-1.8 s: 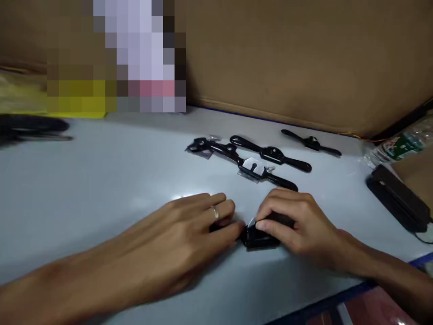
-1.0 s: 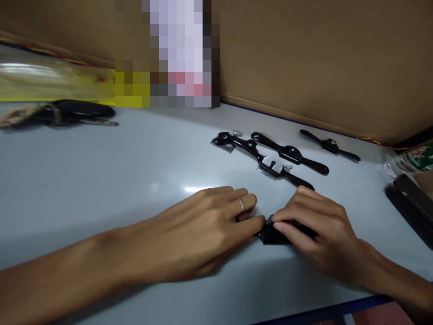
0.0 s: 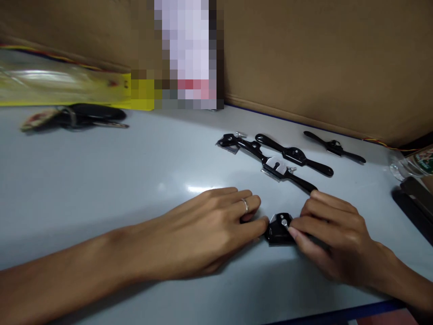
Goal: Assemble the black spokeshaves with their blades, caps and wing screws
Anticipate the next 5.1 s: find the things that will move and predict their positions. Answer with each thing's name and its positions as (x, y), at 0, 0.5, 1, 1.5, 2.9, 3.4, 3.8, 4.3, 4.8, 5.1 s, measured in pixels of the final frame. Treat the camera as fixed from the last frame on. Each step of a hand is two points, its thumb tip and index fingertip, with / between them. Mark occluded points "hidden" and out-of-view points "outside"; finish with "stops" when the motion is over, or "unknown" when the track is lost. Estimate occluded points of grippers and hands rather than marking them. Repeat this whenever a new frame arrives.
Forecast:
silver wing screw: (284, 221) (282, 223) (282, 225) (282, 225) (282, 225) (280, 223) (280, 225) (281, 227) (274, 221) (274, 222)
left hand: (246, 227)/(266, 226) (244, 227)/(264, 228) (251, 227)/(268, 225) (255, 231)/(258, 231) (250, 228)/(266, 229) unknown
right hand: (292, 226)/(290, 237) (292, 224)/(290, 235) (302, 214)/(295, 223) (306, 219)/(297, 229) (297, 236)/(292, 238) (292, 238)/(286, 240) (289, 231)/(281, 227) (296, 222)/(291, 231) (298, 232)/(281, 217) (299, 233)/(280, 219)

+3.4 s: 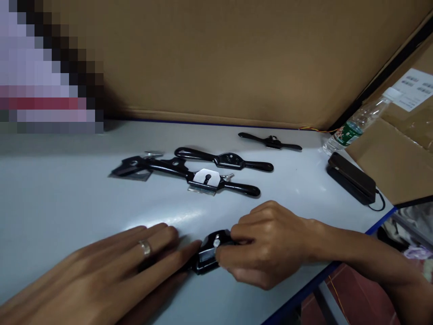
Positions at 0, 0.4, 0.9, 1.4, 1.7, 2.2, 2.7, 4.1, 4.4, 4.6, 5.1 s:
black spokeshave with blade and cap: (212, 252) (210, 254) (206, 259) (208, 252) (208, 252) (207, 254) (197, 257) (230, 158) (265, 153) (265, 155) (270, 153)
silver wing screw: (216, 241) (216, 243) (214, 246) (213, 240) (213, 241) (209, 244) hidden hidden (269, 149) (269, 151) hidden
right hand: (229, 253)/(230, 255) (226, 246)/(223, 243) (229, 235)/(233, 243) (243, 240)/(223, 231) (244, 240)/(222, 234) (236, 241)/(222, 232) (210, 240)/(224, 250) (250, 175)/(251, 155) (265, 161)/(267, 150) (264, 161)/(267, 151) (272, 160)/(270, 152)

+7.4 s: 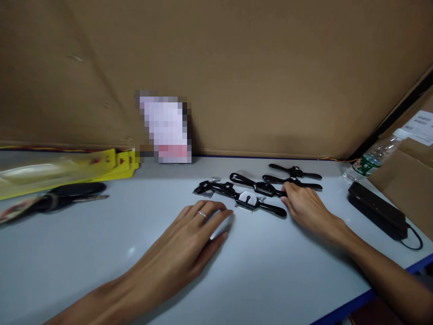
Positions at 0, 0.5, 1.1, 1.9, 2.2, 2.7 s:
black spokeshave body: (265, 188) (258, 223) (253, 250) stops
black spokeshave cap: (202, 187) (202, 187) (202, 187) (210, 206) (248, 242) (250, 240)
left hand: (226, 230)/(238, 216) (225, 234)/(238, 213) (217, 213)/(223, 206) (209, 207)/(211, 205) (231, 237)/(239, 244) (234, 247)/(236, 248)
right hand: (286, 198)/(283, 199) (284, 224)/(280, 225) (276, 244)/(276, 252) (282, 201)/(280, 209) (265, 229)/(261, 235) (262, 232)/(262, 243)

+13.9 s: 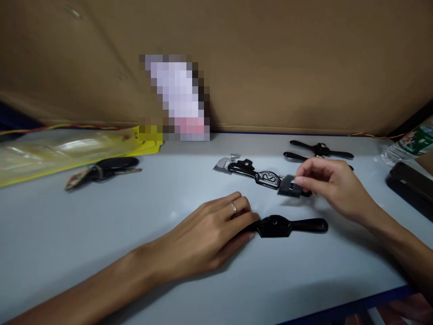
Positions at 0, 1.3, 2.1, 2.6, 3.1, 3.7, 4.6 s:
slotted steel blade: (290, 187) (275, 213) stops
silver wing screw: (283, 177) (283, 177) (283, 177) (284, 179) (304, 179) (281, 207) (271, 213)
right hand: (291, 175)/(296, 179) (279, 204)/(281, 213) (296, 174)/(291, 180) (288, 180)/(280, 180) (305, 179)/(303, 182) (280, 207)/(283, 214) (276, 211)/(276, 221)

